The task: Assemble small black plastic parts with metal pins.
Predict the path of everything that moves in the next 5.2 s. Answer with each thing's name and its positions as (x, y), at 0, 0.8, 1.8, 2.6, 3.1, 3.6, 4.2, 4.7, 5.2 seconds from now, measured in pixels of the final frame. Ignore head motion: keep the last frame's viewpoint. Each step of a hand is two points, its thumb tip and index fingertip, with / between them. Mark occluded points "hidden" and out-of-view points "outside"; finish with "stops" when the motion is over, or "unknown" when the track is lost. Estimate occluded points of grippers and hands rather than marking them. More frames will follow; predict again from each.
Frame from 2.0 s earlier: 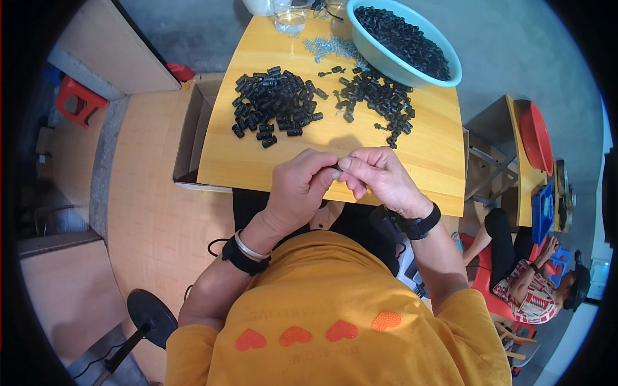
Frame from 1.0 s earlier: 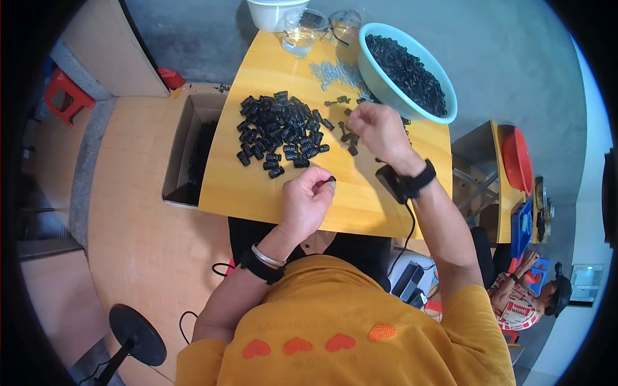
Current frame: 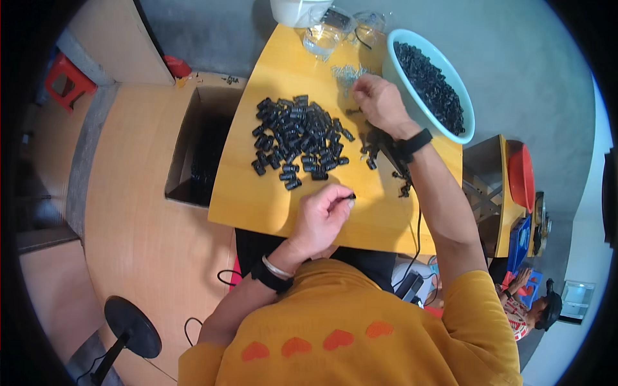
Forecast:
black plastic housing: (350, 197) (353, 206) (360, 218) (357, 221) (362, 218) (348, 200) (347, 198) (352, 208) (351, 209)
small silver metal pin: hidden (358, 204) (366, 218) hidden hidden hidden hidden hidden hidden
left hand: (349, 203)/(350, 197) (352, 212)/(355, 208) (356, 218)/(359, 219) (358, 222)/(358, 219) (360, 221)/(363, 218) (347, 203)/(348, 201) (345, 200)/(347, 198) (351, 213)/(353, 207) (349, 215)/(351, 207)
right hand: (357, 97)/(358, 96) (362, 206)/(360, 203) (372, 220)/(370, 219) (368, 218)/(364, 220) (372, 218)/(366, 218) (411, 180)/(408, 176) (405, 169)/(404, 166) (369, 208)/(363, 202) (361, 208)/(356, 202)

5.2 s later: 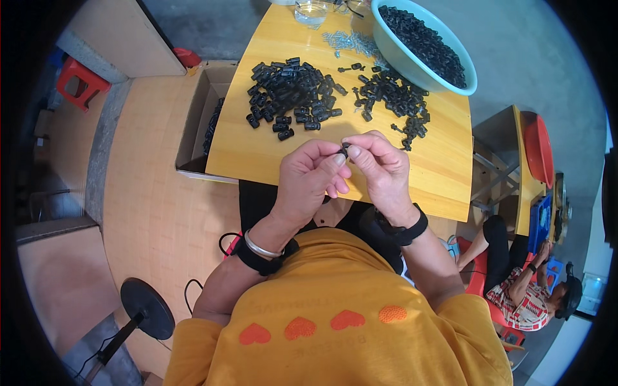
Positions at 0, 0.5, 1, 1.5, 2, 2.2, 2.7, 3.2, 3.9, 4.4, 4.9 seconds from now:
black plastic housing: (342, 152) (342, 155) (338, 162) (339, 169) hidden hidden hidden hidden hidden hidden hidden
black plastic housing: hidden hidden hidden hidden hidden hidden hidden (358, 147) (347, 148) (321, 142) (319, 144)
left hand: (340, 157)/(343, 152) (338, 157)/(342, 159) (334, 154)/(338, 163) (334, 159)/(337, 169) (315, 118)/(315, 124) (288, 75)/(282, 78) (299, 89)/(293, 85) (352, 147)/(358, 136) (343, 154)/(346, 142) (324, 144)/(324, 141) (319, 147)/(322, 143)
right hand: (352, 150)/(346, 144) (350, 156)/(350, 150) (339, 171)/(347, 152) (339, 175)/(345, 162) (355, 153)/(361, 142) (384, 119)/(384, 118) (374, 108)/(375, 103) (367, 145)/(361, 143) (360, 148)/(352, 146) (366, 156)/(366, 162) (381, 117)/(381, 117)

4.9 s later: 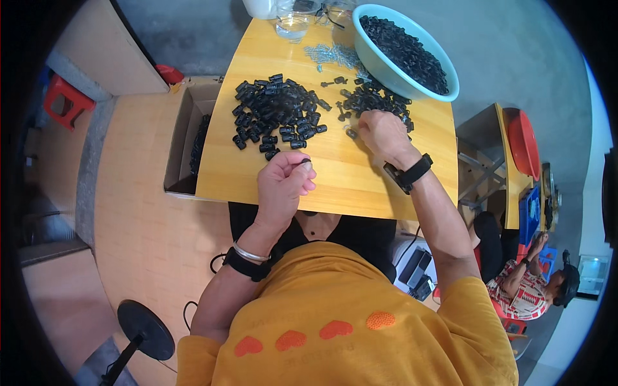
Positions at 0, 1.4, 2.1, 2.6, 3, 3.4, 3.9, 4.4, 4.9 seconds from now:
black plastic housing: (306, 161) (316, 152) (318, 154) (319, 156) (319, 156) (319, 157) (315, 153) (346, 176) (348, 174)
left hand: (306, 164)/(308, 159) (316, 156)/(318, 149) (318, 161)/(320, 153) (321, 163)/(321, 158) unknown
right hand: (366, 128)/(366, 128) (354, 119)/(353, 115) (339, 64)/(337, 65) (347, 66)/(347, 66) (348, 67)/(343, 65) (333, 75)/(332, 76) (344, 120)/(341, 113) (359, 167)/(355, 159) (362, 168)/(360, 162)

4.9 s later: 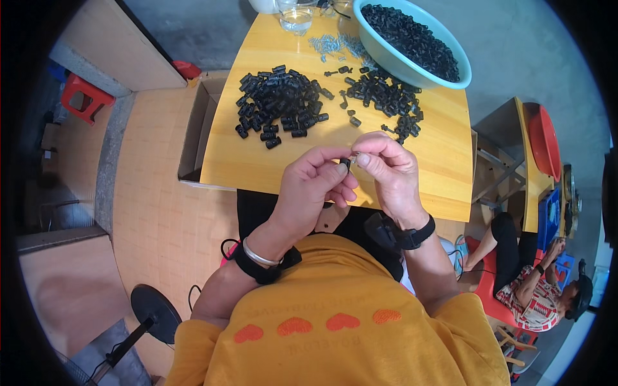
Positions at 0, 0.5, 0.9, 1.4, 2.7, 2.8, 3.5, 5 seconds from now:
black plastic housing: (345, 163) (344, 159) (347, 160) hidden (348, 174) (349, 174) (344, 178) (328, 163)
left hand: (340, 165)/(349, 156) (339, 161)/(350, 151) (344, 164)/(352, 160) (343, 168)/(349, 176) (342, 168)/(351, 178) (343, 169)/(351, 179) (340, 175)/(347, 181) (326, 165)/(331, 163)
right hand: (359, 156)/(357, 150) (358, 156)/(358, 148) (356, 158)/(354, 151) (353, 172)/(350, 166) (354, 174)/(352, 162) (356, 171)/(352, 162) (352, 176)/(348, 172) (357, 114)/(358, 115)

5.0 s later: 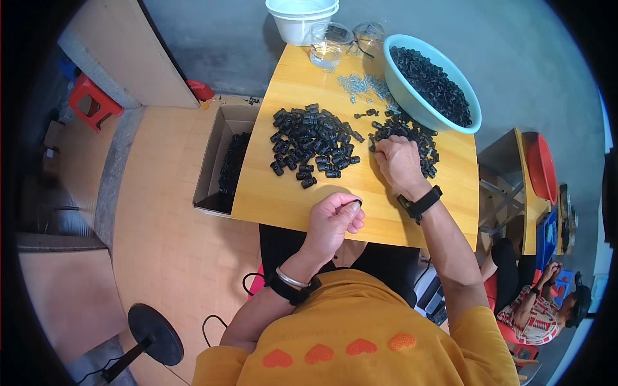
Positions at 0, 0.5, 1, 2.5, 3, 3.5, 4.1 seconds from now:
black plastic housing: (357, 203) (360, 199) (369, 205) (375, 215) (377, 211) (368, 216) (368, 215)
left hand: (356, 205)/(359, 203) (355, 198)/(362, 195) (362, 202)/(370, 201) (372, 205)/(376, 211) (374, 209)/(376, 215) (364, 209)/(366, 217) (361, 210)/(365, 219)
right hand: (380, 155)/(381, 155) (372, 199)/(370, 198) (379, 212)/(379, 205) (382, 207)/(376, 200) (383, 211)/(378, 205) (367, 226)/(374, 206) (366, 225)/(373, 203)

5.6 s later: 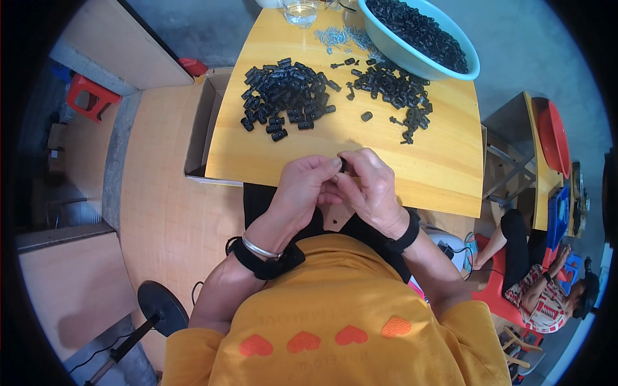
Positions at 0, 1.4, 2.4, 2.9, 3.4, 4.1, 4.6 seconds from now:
black plastic housing: (366, 116) (340, 144) (343, 148) (345, 155) (344, 152) (341, 150) (341, 143)
small silver metal pin: hidden hidden hidden hidden hidden (361, 54) (380, 121)
left hand: (335, 160)/(340, 172) (331, 145)/(338, 150) (340, 152)/(343, 149) (344, 159)/(345, 158) (343, 157)/(344, 155) (341, 154)/(343, 152) (339, 149)/(340, 145)
right hand: (339, 178)/(343, 159) (349, 153)/(345, 145) (370, 68)/(366, 67) (361, 51)/(357, 50) (358, 51)/(356, 52) (367, 62)/(370, 64) (386, 120)/(383, 117)

